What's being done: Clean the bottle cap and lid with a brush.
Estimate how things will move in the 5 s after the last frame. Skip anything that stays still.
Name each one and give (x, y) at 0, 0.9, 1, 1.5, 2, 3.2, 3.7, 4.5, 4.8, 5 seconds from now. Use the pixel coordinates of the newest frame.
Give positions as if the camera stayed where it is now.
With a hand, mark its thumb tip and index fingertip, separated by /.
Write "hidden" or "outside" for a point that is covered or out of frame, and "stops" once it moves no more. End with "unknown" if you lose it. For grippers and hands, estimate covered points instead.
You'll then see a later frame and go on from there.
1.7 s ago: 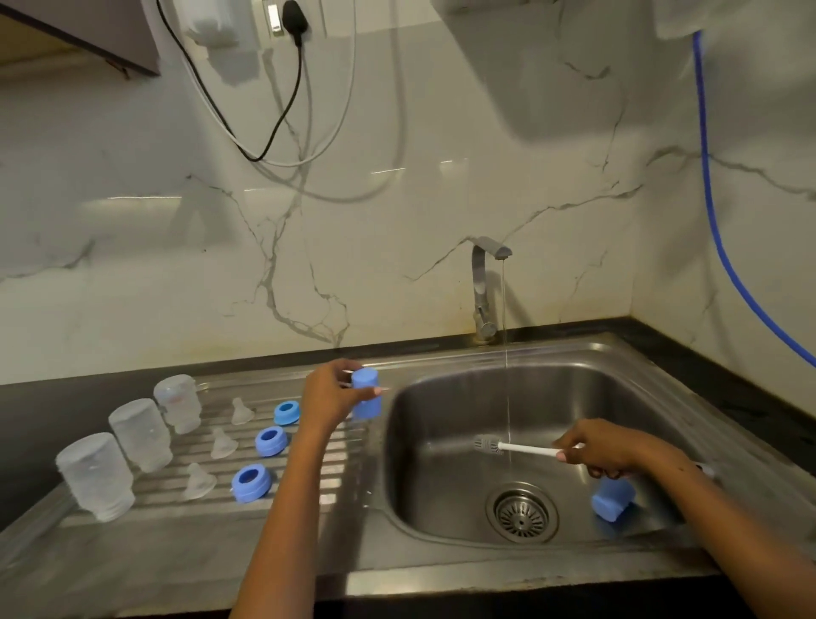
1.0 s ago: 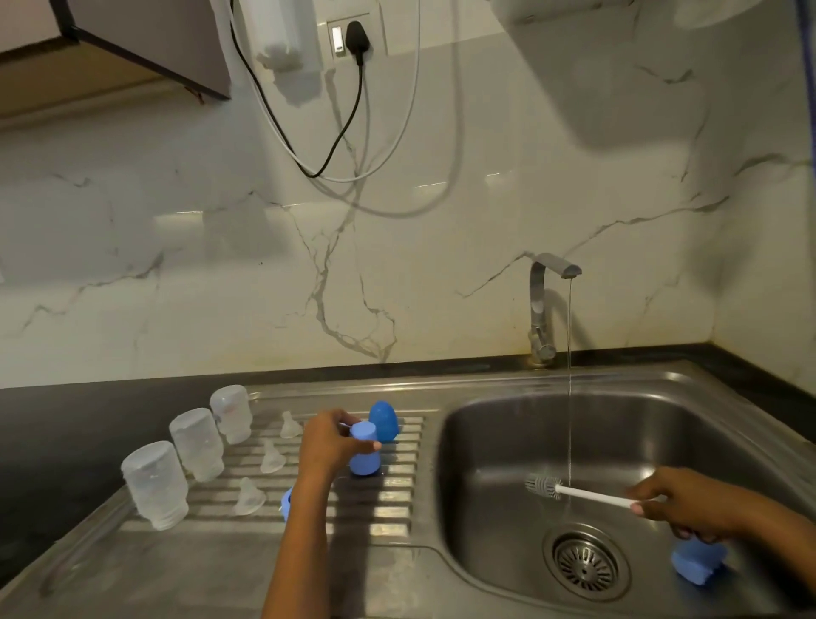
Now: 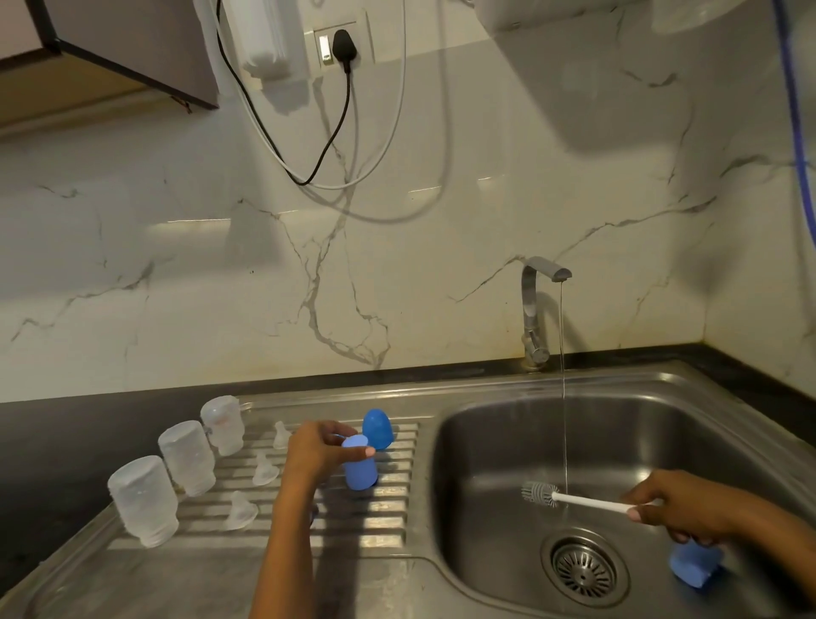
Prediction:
light blue bottle cap: (695, 563) (695, 563) (695, 563) (695, 563) (695, 563) (699, 554) (608, 452) (539, 422) (536, 417) (550, 412)
white and grey bottle brush: (636, 510) (637, 512) (638, 512) (638, 512) (636, 508) (763, 480) (742, 468) (677, 461) (651, 455) (647, 449)
left hand: (368, 452)/(354, 435) (377, 441)/(358, 430) (375, 439)/(357, 429) (371, 442)/(353, 428) (366, 428)/(352, 421) (721, 573)/(671, 533) (627, 444)/(591, 451) (545, 409)/(549, 422) (541, 404)/(545, 416) (550, 399)/(556, 410)
right hand: (627, 513)/(616, 511) (629, 514)/(612, 509) (629, 513)/(612, 508) (627, 514)/(616, 511) (627, 510)/(613, 504) (735, 469)/(738, 481) (717, 457)/(715, 467) (664, 452)/(648, 449) (638, 443)/(621, 437) (638, 441)/(621, 432)

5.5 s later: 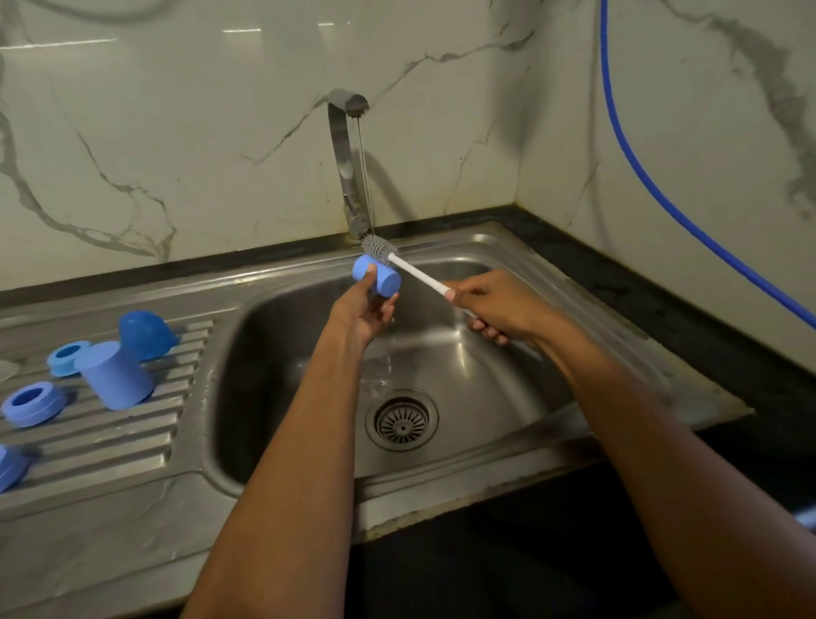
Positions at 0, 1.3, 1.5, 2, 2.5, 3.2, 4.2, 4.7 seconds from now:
light blue bottle cap: (377, 276) (383, 275) (357, 281) (368, 278) (357, 287) (368, 275) (377, 272) (367, 280)
white and grey bottle brush: (458, 299) (455, 301) (466, 307) (462, 305) (467, 314) (455, 298) (463, 310) (458, 313)
left hand: (379, 268)/(384, 282) (383, 271)/(381, 283) (358, 275)/(361, 287) (367, 273)/(376, 289) (372, 280)/(369, 292) (368, 277)/(373, 285) (362, 281)/(375, 280) (358, 274)/(370, 276)
right hand: (450, 289)/(438, 290) (448, 291)/(436, 290) (455, 296)/(445, 295) (453, 297)/(442, 299) (455, 302)/(446, 309) (448, 289)/(436, 285) (456, 304)/(444, 305) (449, 308)/(436, 306)

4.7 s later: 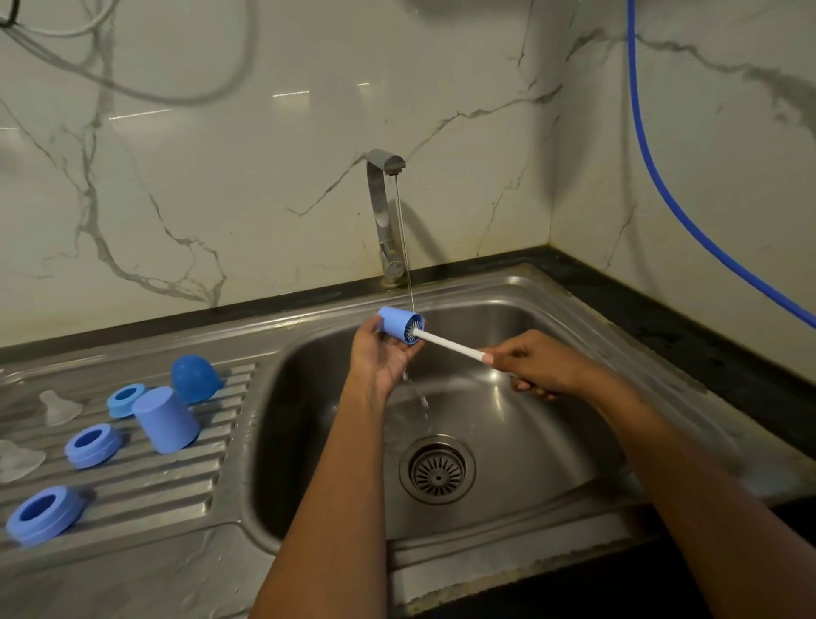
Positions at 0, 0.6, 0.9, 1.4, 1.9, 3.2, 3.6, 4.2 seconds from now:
light blue bottle cap: (400, 324) (393, 327) (390, 334) (389, 329) (397, 335) (393, 341) (396, 344) (388, 328)
white and grey bottle brush: (492, 359) (491, 364) (486, 359) (482, 360) (487, 363) (496, 342) (498, 349) (487, 350)
left hand: (391, 318)/(402, 319) (387, 315)/(394, 326) (394, 319)/(386, 338) (389, 315)/(392, 329) (400, 319)/(393, 338) (391, 323)/(394, 340) (398, 323)/(400, 340) (386, 315)/(386, 326)
right hand: (483, 353)/(470, 351) (480, 355)/(473, 361) (470, 355)/(460, 342) (465, 357)/(454, 341) (473, 358)/(466, 353) (471, 333)/(455, 309) (472, 343)/(462, 321) (475, 342)/(467, 337)

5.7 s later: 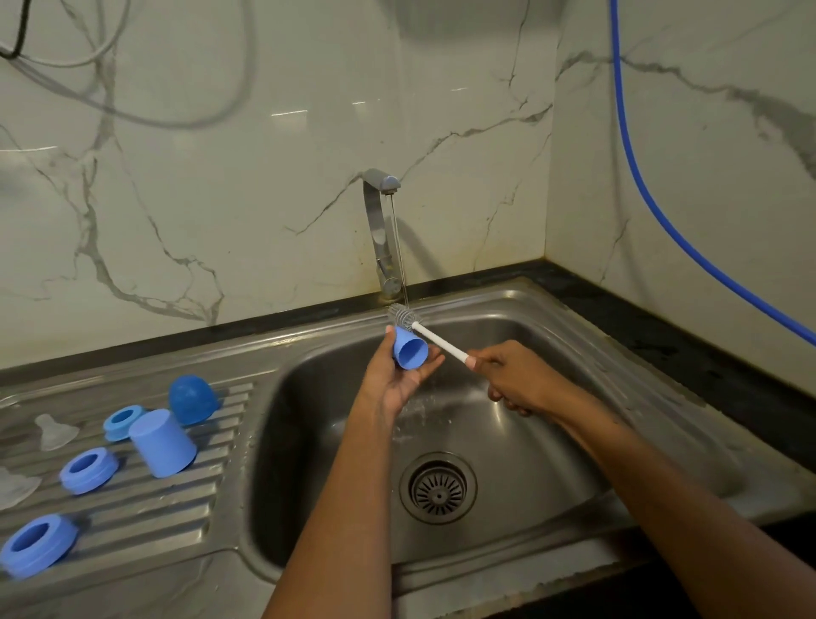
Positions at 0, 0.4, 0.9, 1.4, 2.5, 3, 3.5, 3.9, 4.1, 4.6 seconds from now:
light blue bottle cap: (408, 347) (399, 346) (399, 353) (400, 360) (386, 363) (402, 359) (409, 336) (403, 348) (416, 341) (426, 330)
white and grey bottle brush: (477, 365) (490, 378) (502, 361) (501, 367) (508, 366) (514, 369) (514, 374) (504, 360) (490, 360) (481, 352)
left hand: (396, 326)/(413, 336) (392, 326)/(403, 334) (419, 346)/(399, 341) (421, 354)/(395, 347) (372, 365)/(401, 367) (397, 355)/(420, 355) (397, 337)/(412, 346) (400, 328)/(406, 345) (412, 324)/(416, 334) (417, 314)/(427, 319)
right hand: (469, 353)/(457, 365) (477, 367)/(477, 388) (492, 347)/(483, 359) (489, 362)/(478, 363) (497, 359)/(493, 371) (500, 361)/(504, 378) (500, 366)/(508, 385) (495, 350)/(496, 373) (479, 352)/(472, 366) (473, 341)/(459, 339)

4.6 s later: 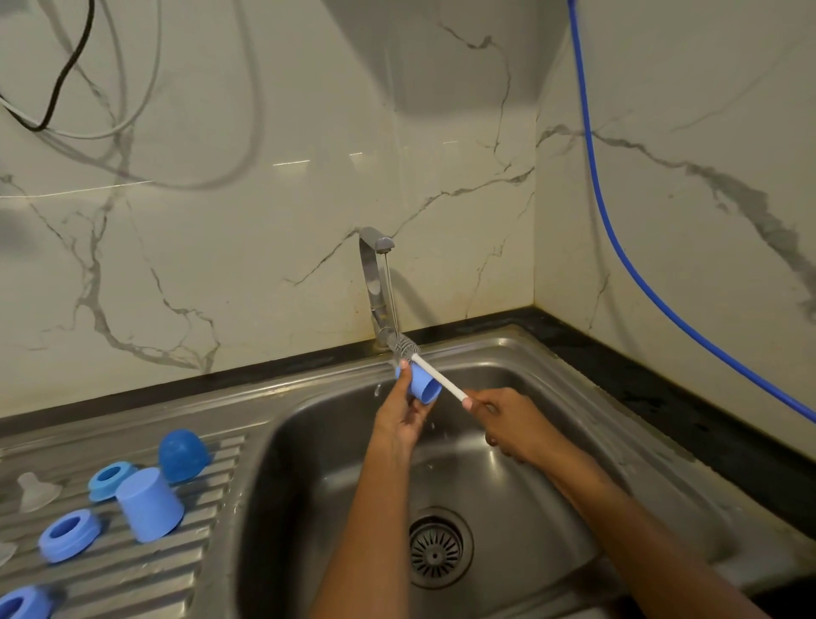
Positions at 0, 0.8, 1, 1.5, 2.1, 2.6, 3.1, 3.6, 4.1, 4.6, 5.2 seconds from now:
light blue bottle cap: (421, 382) (394, 389) (408, 377) (418, 402) (413, 387) (350, 440) (331, 498) (368, 472) (261, 465) (97, 582) (109, 582)
white and grey bottle brush: (474, 406) (512, 416) (519, 413) (521, 423) (513, 433) (492, 457) (479, 477) (480, 481) (448, 458) (426, 484) (442, 484)
left hand: (412, 366)/(421, 370) (383, 383)/(396, 388) (400, 376)/(411, 378) (429, 397)/(422, 383) (413, 376)/(410, 382) (367, 426)/(346, 416) (345, 486)/(326, 469) (355, 501)/(344, 480) (282, 455)/(253, 437) (138, 567)/(76, 541) (199, 453)/(161, 442)
right hand: (466, 395)/(453, 392) (501, 404)/(499, 424) (512, 405)/(510, 426) (511, 415)/(508, 428) (495, 426)/(507, 448) (477, 450)/(472, 456) (467, 470)/(457, 467) (466, 472)/(460, 471) (435, 446)/(426, 432) (414, 468)/(411, 452) (432, 471)/(428, 463)

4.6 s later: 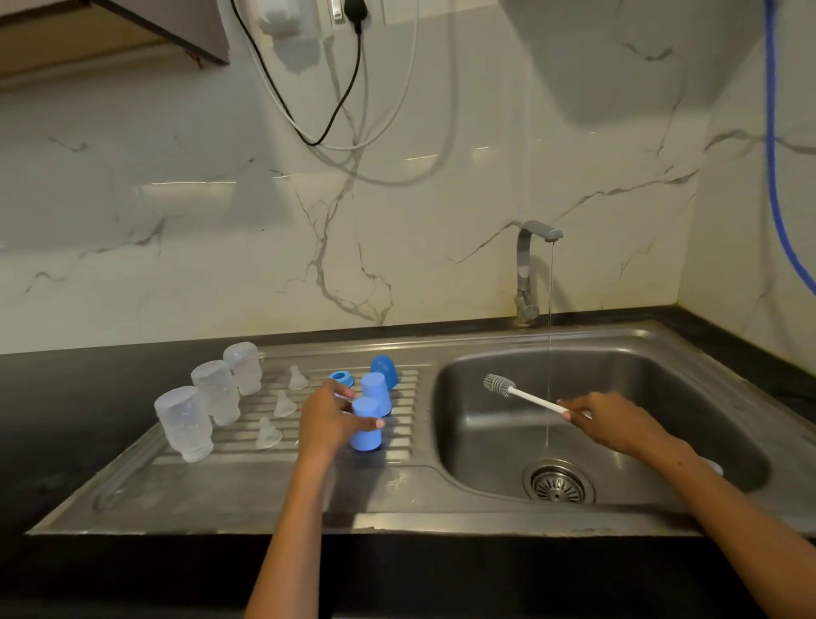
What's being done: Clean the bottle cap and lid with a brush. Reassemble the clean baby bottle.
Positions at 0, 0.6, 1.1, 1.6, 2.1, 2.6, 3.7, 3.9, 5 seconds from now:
white and grey bottle brush: (576, 415) (593, 415) (649, 380) (646, 371) (657, 373) (732, 357) outside stops
left hand: (384, 423)/(351, 400) (428, 360)/(403, 350) (511, 316)/(503, 309) (525, 299)/(535, 299) (530, 340)/(533, 327) (559, 365)/(554, 361) (552, 370)/(551, 367) (532, 371)/(530, 374) (428, 339)/(419, 337)
right hand: (560, 408)/(554, 400) (576, 413)/(569, 410) (627, 385)/(626, 390) (622, 380)/(619, 385) (630, 381)/(627, 384) (711, 366)/(710, 357) (646, 356)/(630, 353) (590, 390)/(574, 383) (490, 351)/(475, 319)

